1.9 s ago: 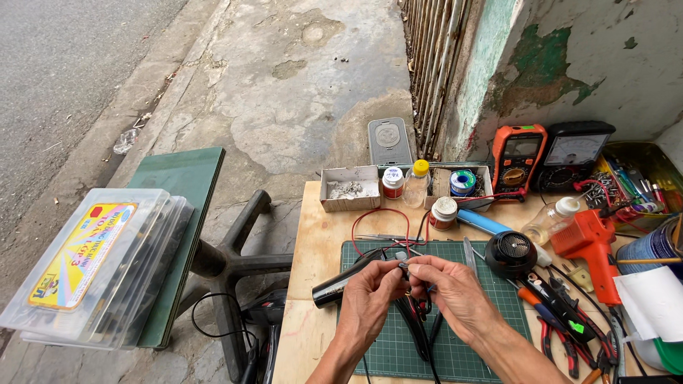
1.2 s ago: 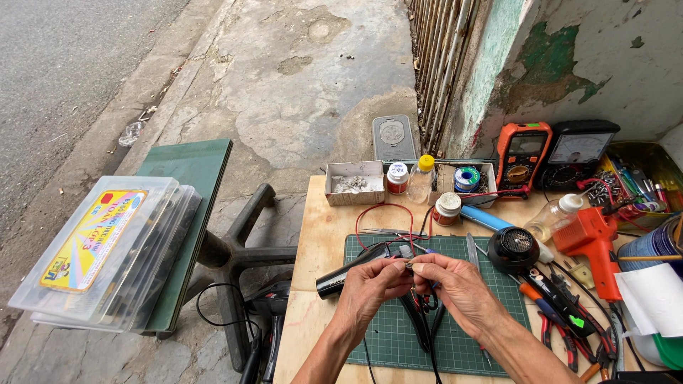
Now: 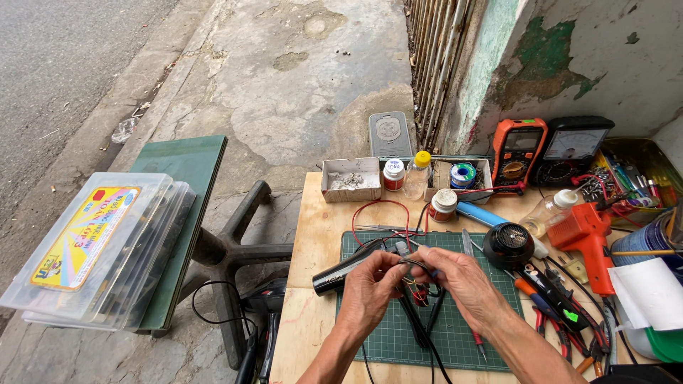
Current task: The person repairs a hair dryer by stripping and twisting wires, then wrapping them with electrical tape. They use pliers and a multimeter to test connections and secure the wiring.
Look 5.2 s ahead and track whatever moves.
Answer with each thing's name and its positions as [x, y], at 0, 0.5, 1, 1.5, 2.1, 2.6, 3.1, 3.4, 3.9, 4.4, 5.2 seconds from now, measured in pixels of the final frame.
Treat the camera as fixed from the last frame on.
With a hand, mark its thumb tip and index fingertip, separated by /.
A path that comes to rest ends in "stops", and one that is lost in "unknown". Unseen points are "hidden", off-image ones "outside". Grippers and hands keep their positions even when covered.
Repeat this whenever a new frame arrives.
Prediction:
black power cord with exposed wire ends: [408, 275] [412, 287] [426, 308] [434, 331] [434, 338] [438, 339] [439, 341] [438, 336] [440, 335] [440, 331] [434, 332]
left hand: [406, 267]/[406, 272] [402, 280]/[399, 284] [422, 299]/[439, 317] [433, 321]/[441, 314] [437, 338]/[434, 324] [438, 339]/[438, 328] [434, 337]/[438, 327] [435, 333]/[435, 322] [435, 332]/[435, 315] [436, 327]/[429, 305] [434, 326]/[434, 319]
right hand: [417, 254]/[410, 264] [429, 274]/[424, 270] [439, 292]/[432, 288] [446, 322]/[437, 321] [446, 332]/[443, 339] [446, 332]/[440, 338] [447, 331]/[441, 339] [437, 343]/[439, 339] [445, 340]/[444, 335] [444, 337]/[445, 333] [438, 330]/[438, 335]

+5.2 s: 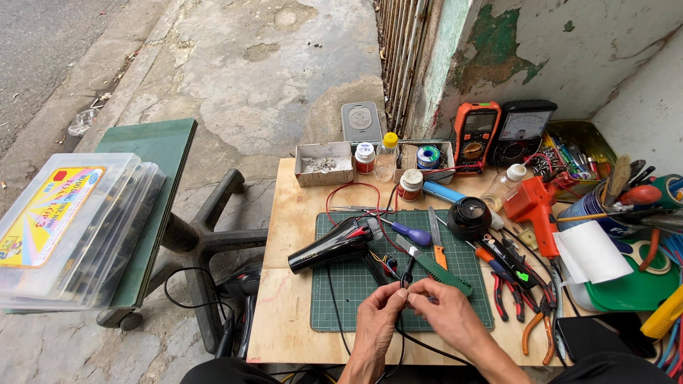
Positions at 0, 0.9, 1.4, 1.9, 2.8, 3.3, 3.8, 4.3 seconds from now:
black power cord with exposed wire ends: [404, 297] [391, 301] [383, 300] [389, 300] [382, 291] [389, 295] [390, 295] [393, 289]
green utility knife: [439, 271] [439, 271] [439, 271] [439, 271] [439, 271] [431, 260] [433, 272] [422, 307]
left hand: [404, 291]/[404, 286] [389, 306]/[389, 307] [377, 289]/[381, 308] [385, 297]/[387, 306] [375, 287]/[379, 299] [389, 303]/[393, 274] [384, 283]/[382, 273] [396, 289]/[395, 277]
right hand: [407, 294]/[408, 298] [390, 281]/[390, 280] [384, 277]/[388, 277] [380, 274]/[385, 283] [382, 267]/[383, 273] [434, 273]/[442, 251] [436, 289]/[430, 246] [390, 271]/[392, 285]

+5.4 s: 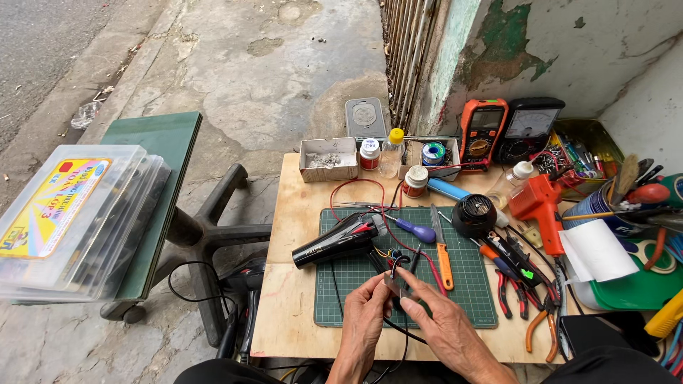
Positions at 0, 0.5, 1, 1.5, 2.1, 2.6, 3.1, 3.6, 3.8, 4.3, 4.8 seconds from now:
black power cord with exposed wire ends: [390, 287] [389, 287] [392, 284] [393, 282] [396, 280] [400, 282] [404, 286] [386, 278] stops
green utility knife: [414, 303] [413, 302] [417, 300] [417, 297] [416, 290] [419, 285] [431, 267] [413, 281] [415, 279] [413, 291] [414, 293]
left hand: [391, 276]/[401, 274] [386, 278]/[398, 272] [389, 279]/[401, 270] [391, 279]/[403, 268] [394, 276]/[404, 265] [397, 280]/[405, 264] [400, 283]/[408, 268] [381, 276]/[389, 264] [378, 276]/[388, 265] [383, 275]/[396, 266] [381, 274]/[397, 266]
right hand: [404, 301]/[399, 265] [404, 300]/[396, 265] [406, 298]/[397, 266] [404, 294]/[397, 263] [405, 287]/[400, 260] [407, 282]/[400, 261] [420, 267]/[414, 257] [411, 278]/[401, 254] [410, 276]/[399, 254] [398, 289]/[394, 258] [397, 290]/[393, 259]

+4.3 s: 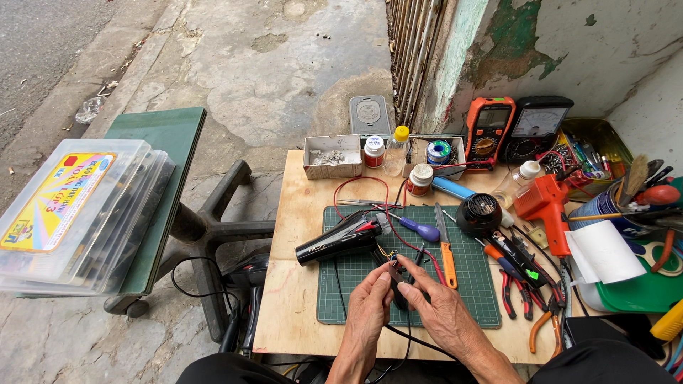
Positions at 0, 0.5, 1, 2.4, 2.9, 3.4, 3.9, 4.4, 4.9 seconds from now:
black power cord with exposed wire ends: [388, 277] [389, 279] [390, 277] [393, 284] [393, 284] [386, 289] [379, 287] [390, 295] [388, 296]
green utility knife: [417, 289] [418, 291] [418, 289] [428, 310] [423, 298] [430, 330] [411, 315] [410, 310] [421, 318]
left hand: [387, 273]/[400, 264] [385, 272]/[401, 264] [389, 275]/[402, 264] [387, 284]/[398, 273] [396, 280]/[405, 293] [384, 276]/[389, 269] [370, 277]/[383, 285] [390, 301]/[386, 311] [386, 299]/[393, 297]
right hand: [402, 287]/[398, 256] [401, 288]/[397, 257] [401, 286]/[397, 259] [407, 279]/[396, 267] [399, 289]/[392, 271] [403, 266]/[386, 288] [381, 263]/[390, 277] [382, 282]/[396, 287] [385, 269]/[396, 280]

